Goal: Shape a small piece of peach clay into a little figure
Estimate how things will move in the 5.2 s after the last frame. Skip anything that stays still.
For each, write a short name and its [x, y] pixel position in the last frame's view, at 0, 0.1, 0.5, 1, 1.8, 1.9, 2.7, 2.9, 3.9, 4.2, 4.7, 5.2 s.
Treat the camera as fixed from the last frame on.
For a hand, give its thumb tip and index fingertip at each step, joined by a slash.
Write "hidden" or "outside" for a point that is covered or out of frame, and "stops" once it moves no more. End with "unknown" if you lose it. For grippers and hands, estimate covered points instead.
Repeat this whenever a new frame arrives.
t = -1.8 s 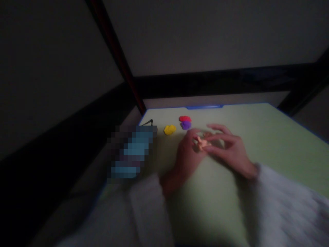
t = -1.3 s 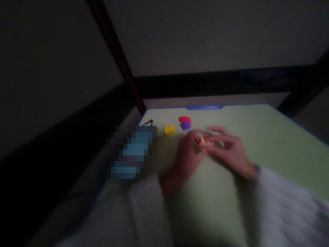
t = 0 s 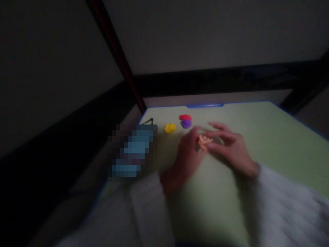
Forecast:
peach clay figure: [204, 142] [204, 143] [204, 147] [205, 146] [204, 135] [205, 134] [208, 137] [208, 137] [209, 139] [209, 140] [208, 142] [206, 139]
left hand: [206, 145]/[203, 132] [206, 146]/[204, 132] [207, 147]/[207, 135] [208, 149]/[208, 134] [206, 140]/[194, 126] [205, 138]/[196, 127] [206, 151]/[199, 124] [197, 143]/[198, 126] [205, 140]/[204, 149] [204, 139]/[203, 149] [208, 139]/[211, 142] [206, 139]/[206, 140]
right hand: [206, 146]/[206, 137] [206, 146]/[205, 140] [207, 149]/[205, 145] [207, 150]/[207, 146] [218, 131]/[214, 129] [214, 135]/[212, 130] [211, 141]/[210, 136] [212, 140]/[210, 134] [211, 141]/[208, 134] [210, 145]/[208, 134] [210, 145]/[207, 138] [205, 148]/[208, 140]

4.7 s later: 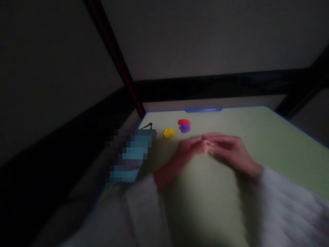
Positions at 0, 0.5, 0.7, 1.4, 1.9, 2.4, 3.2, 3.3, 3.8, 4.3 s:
peach clay figure: [207, 146] [205, 143] [206, 144] [206, 145] [205, 144] [206, 139] [206, 144] stops
left hand: [207, 143]/[210, 146] [205, 142]/[205, 144] [203, 140]/[204, 145] [203, 141]/[205, 146] [200, 138]/[202, 148] [208, 145]/[208, 136] [198, 139]/[201, 140] [198, 139]/[200, 139] [199, 141]/[201, 142] [198, 141]/[201, 142]
right hand: [209, 149]/[206, 141] [205, 152]/[207, 144] [205, 150]/[208, 144] [204, 148]/[207, 148] [206, 146]/[206, 141] [209, 141]/[210, 137] [208, 147]/[208, 144] [207, 147]/[207, 144] [208, 145]/[207, 144] [207, 145]/[206, 144]

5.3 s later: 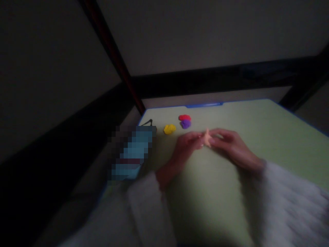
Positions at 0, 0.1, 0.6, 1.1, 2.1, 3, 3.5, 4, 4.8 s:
peach clay figure: [207, 139] [206, 138] [207, 138] [207, 136] [207, 142] [207, 146] [207, 147] [206, 146] [204, 143]
left hand: [203, 140]/[205, 138] [206, 142]/[206, 139] [207, 143]/[206, 137] [203, 136]/[207, 136] [209, 146]/[209, 146] [212, 149]/[211, 148] [211, 149]/[209, 150] [208, 146]/[205, 147] [207, 143]/[204, 146]
right hand: [207, 141]/[205, 138] [207, 141]/[204, 137] [206, 140]/[203, 136] [210, 139]/[207, 134] [209, 143]/[210, 145] [209, 144]/[209, 147] [210, 143]/[210, 148] [228, 121]/[228, 126] [213, 131]/[209, 132]

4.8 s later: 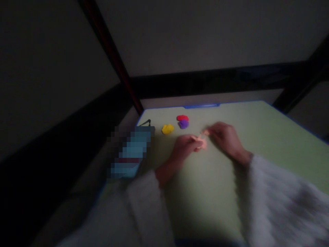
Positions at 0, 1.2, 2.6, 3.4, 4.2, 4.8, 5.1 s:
peach clay figure: [201, 143] [203, 145] [200, 135] [202, 136] [200, 136] stops
left hand: [204, 143]/[202, 145] [206, 147]/[203, 148] [203, 139]/[199, 133] [203, 141]/[204, 137] [200, 137]/[202, 137] stops
right hand: [210, 131]/[206, 132] [206, 132]/[206, 137] [213, 127]/[212, 130] [205, 141]/[206, 139] [202, 140]/[204, 141] [203, 141]/[205, 138] [207, 138]/[203, 136]

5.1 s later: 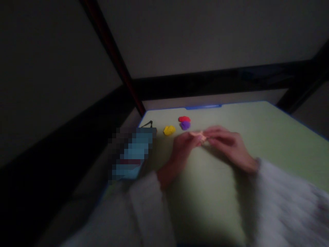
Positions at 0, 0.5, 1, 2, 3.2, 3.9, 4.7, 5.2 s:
peach clay figure: [200, 136] [200, 135] [203, 139] [205, 139] [206, 141] [206, 142] [204, 142] [199, 142]
left hand: [201, 137]/[202, 138] [200, 137]/[203, 135] [203, 137]/[206, 138] [203, 139]/[206, 139] [205, 143]/[209, 147] [208, 144]/[209, 143] [211, 149]/[207, 147] [205, 144]/[202, 144]
right hand: [209, 139]/[205, 137] [211, 143]/[203, 131] [208, 143]/[203, 136] [216, 135]/[214, 138] [205, 145]/[207, 146] [207, 146]/[207, 150] [208, 144]/[205, 147] [220, 126]/[218, 129]

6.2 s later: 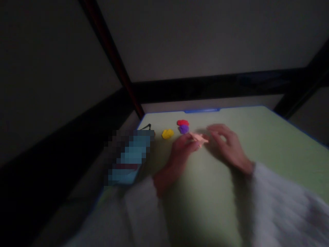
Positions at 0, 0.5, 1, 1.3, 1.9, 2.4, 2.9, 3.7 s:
peach clay figure: [199, 139] [200, 141] [200, 141] [201, 143] [206, 150] [206, 151] [206, 144] [204, 145]
left hand: [201, 143]/[201, 139] [199, 141]/[202, 139] [201, 143]/[202, 141] [202, 144]/[202, 144] [208, 150]/[205, 146] [207, 152]/[204, 148] [204, 145]/[204, 142] [202, 145]/[200, 147]
right hand: [211, 134]/[206, 133] [201, 143]/[202, 148] [200, 143]/[201, 150] [209, 136]/[205, 141] [205, 142]/[209, 146] [205, 147]/[209, 147] [206, 152]/[208, 145] [206, 147]/[205, 137]

